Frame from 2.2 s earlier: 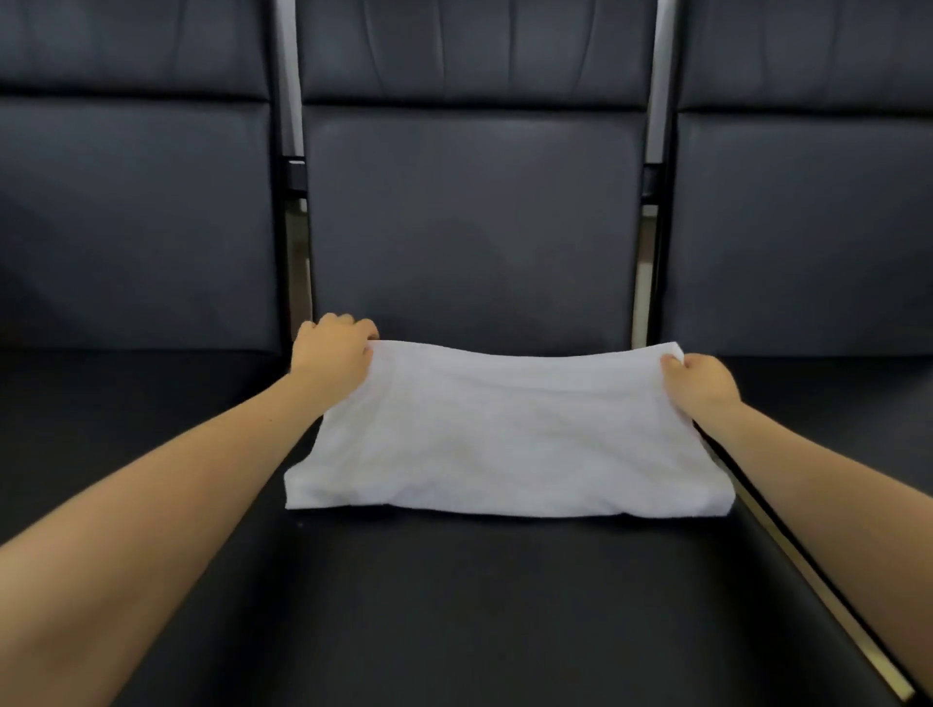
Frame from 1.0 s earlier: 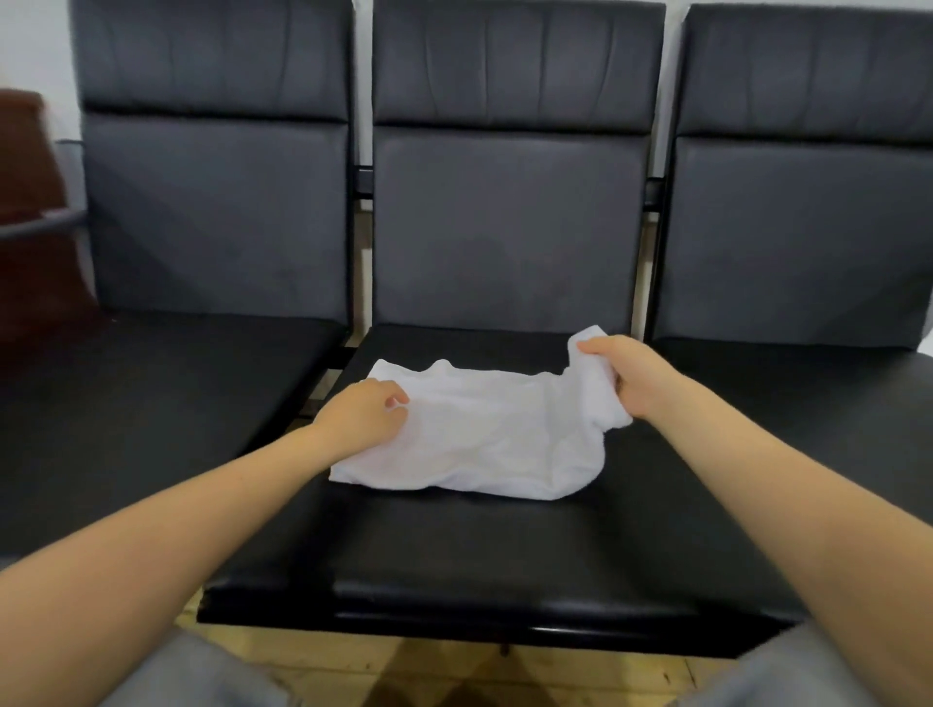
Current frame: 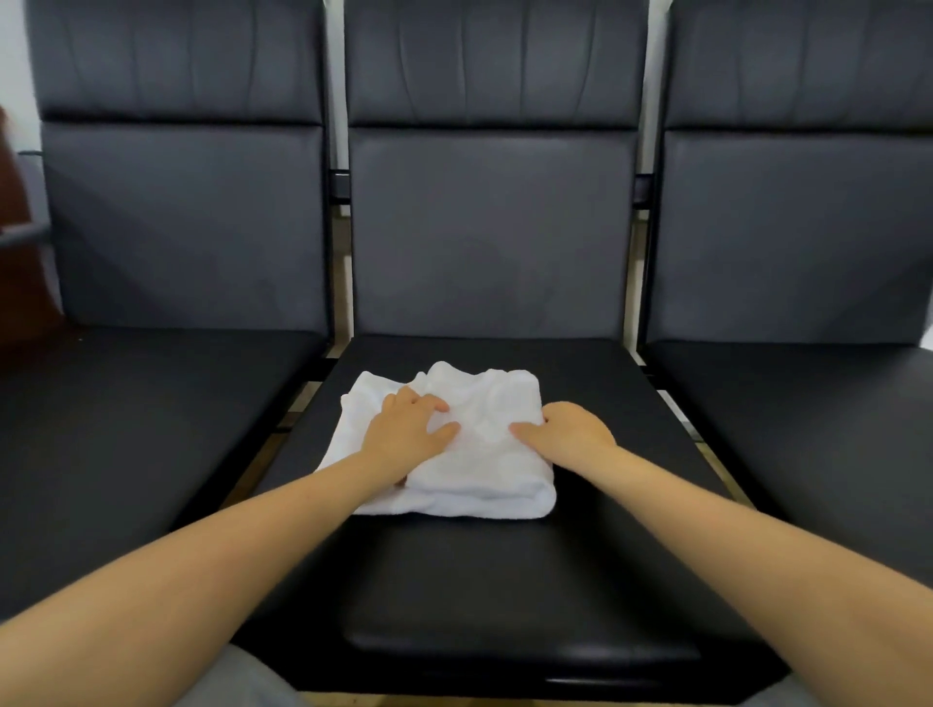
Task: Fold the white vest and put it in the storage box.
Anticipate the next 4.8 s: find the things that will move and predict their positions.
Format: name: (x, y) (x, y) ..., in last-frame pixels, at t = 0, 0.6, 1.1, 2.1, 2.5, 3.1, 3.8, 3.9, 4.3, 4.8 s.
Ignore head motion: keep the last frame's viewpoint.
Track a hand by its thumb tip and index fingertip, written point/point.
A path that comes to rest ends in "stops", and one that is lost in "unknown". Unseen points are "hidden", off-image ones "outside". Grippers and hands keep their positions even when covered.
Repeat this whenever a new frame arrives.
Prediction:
white vest: (459, 445) (524, 441) (491, 453) (433, 361) (75, 329) outside outside outside outside outside
left hand: (456, 421)/(446, 404) (420, 388)/(437, 398) (451, 406)/(453, 412) (344, 293)/(410, 322) outside/(9, 257) unknown
right hand: (514, 421)/(532, 444) (519, 358)/(522, 354) (499, 423)/(534, 444) (443, 333)/(436, 328) (113, 400)/(154, 398) outside outside outside outside outside

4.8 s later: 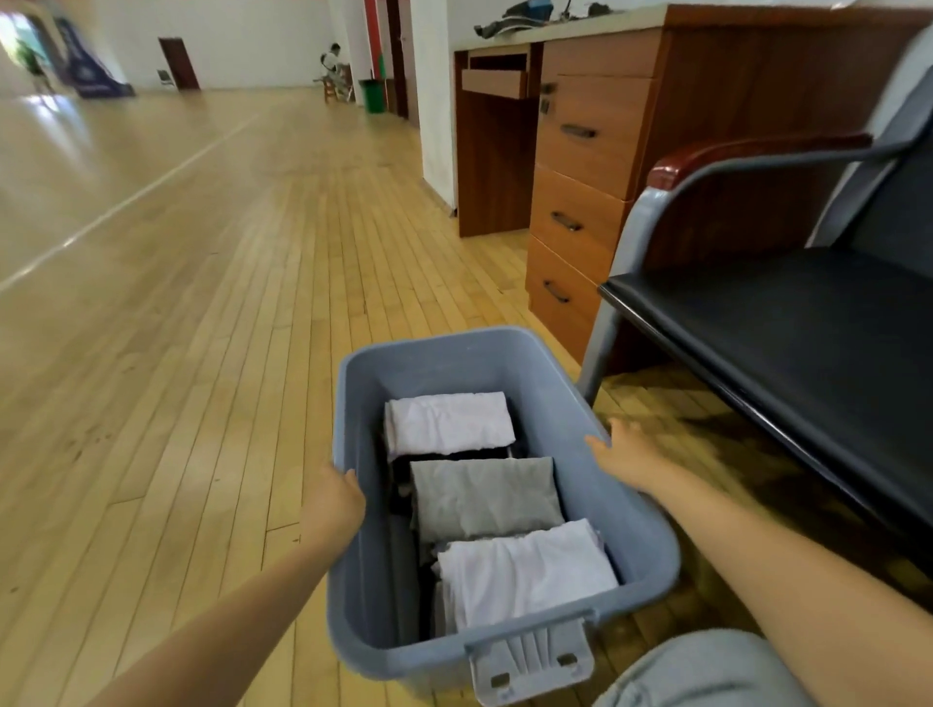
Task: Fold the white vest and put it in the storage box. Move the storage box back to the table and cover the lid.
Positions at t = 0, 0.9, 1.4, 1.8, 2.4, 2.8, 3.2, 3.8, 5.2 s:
blue-grey plastic storage box: (488, 499) (472, 288) outside outside outside outside outside outside outside
left hand: (349, 471)/(340, 476) (339, 252)/(334, 289) outside outside outside outside outside outside outside
right hand: (588, 435)/(611, 425) (569, 225)/(574, 256) outside outside outside outside outside outside outside

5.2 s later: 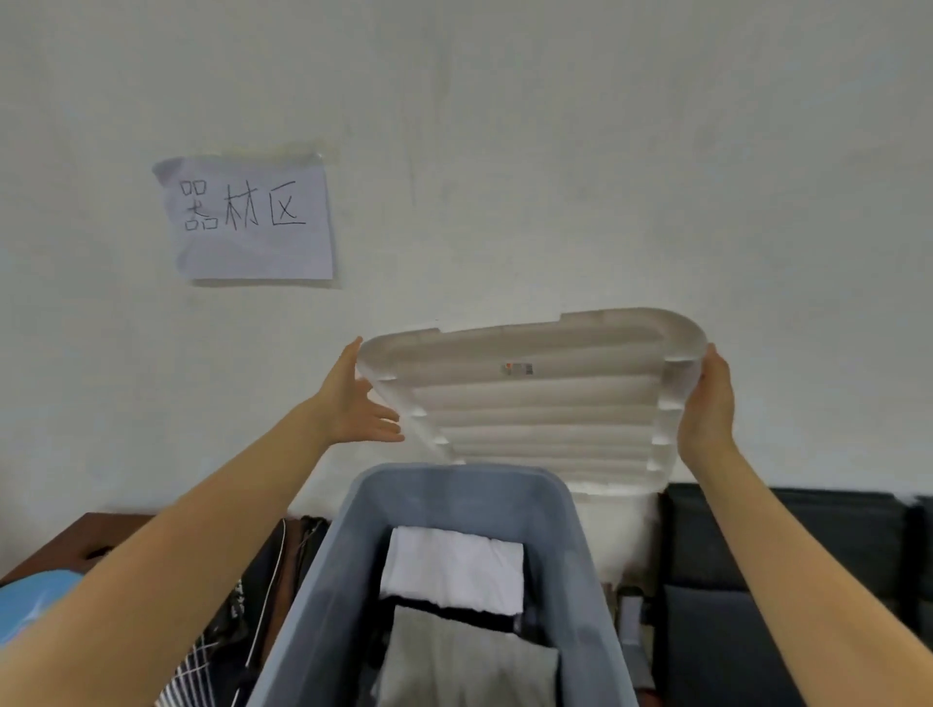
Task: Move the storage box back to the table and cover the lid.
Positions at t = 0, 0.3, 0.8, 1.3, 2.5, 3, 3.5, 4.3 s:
white plastic box lid: (536, 396) (592, 458) (560, 574) (445, 658) (452, 665) (456, 659) (455, 636) (451, 606)
left hand: (367, 339)/(398, 385) (393, 460)/(404, 450) outside/(404, 644) outside outside outside (337, 510)/(329, 510) (355, 491)/(348, 516)
right hand: (703, 345)/(680, 346) (850, 423)/(816, 422) (775, 669)/(761, 659) outside/(608, 702) outside/(619, 687) (591, 657)/(599, 631) (482, 474)/(488, 461) (450, 469)/(464, 477)

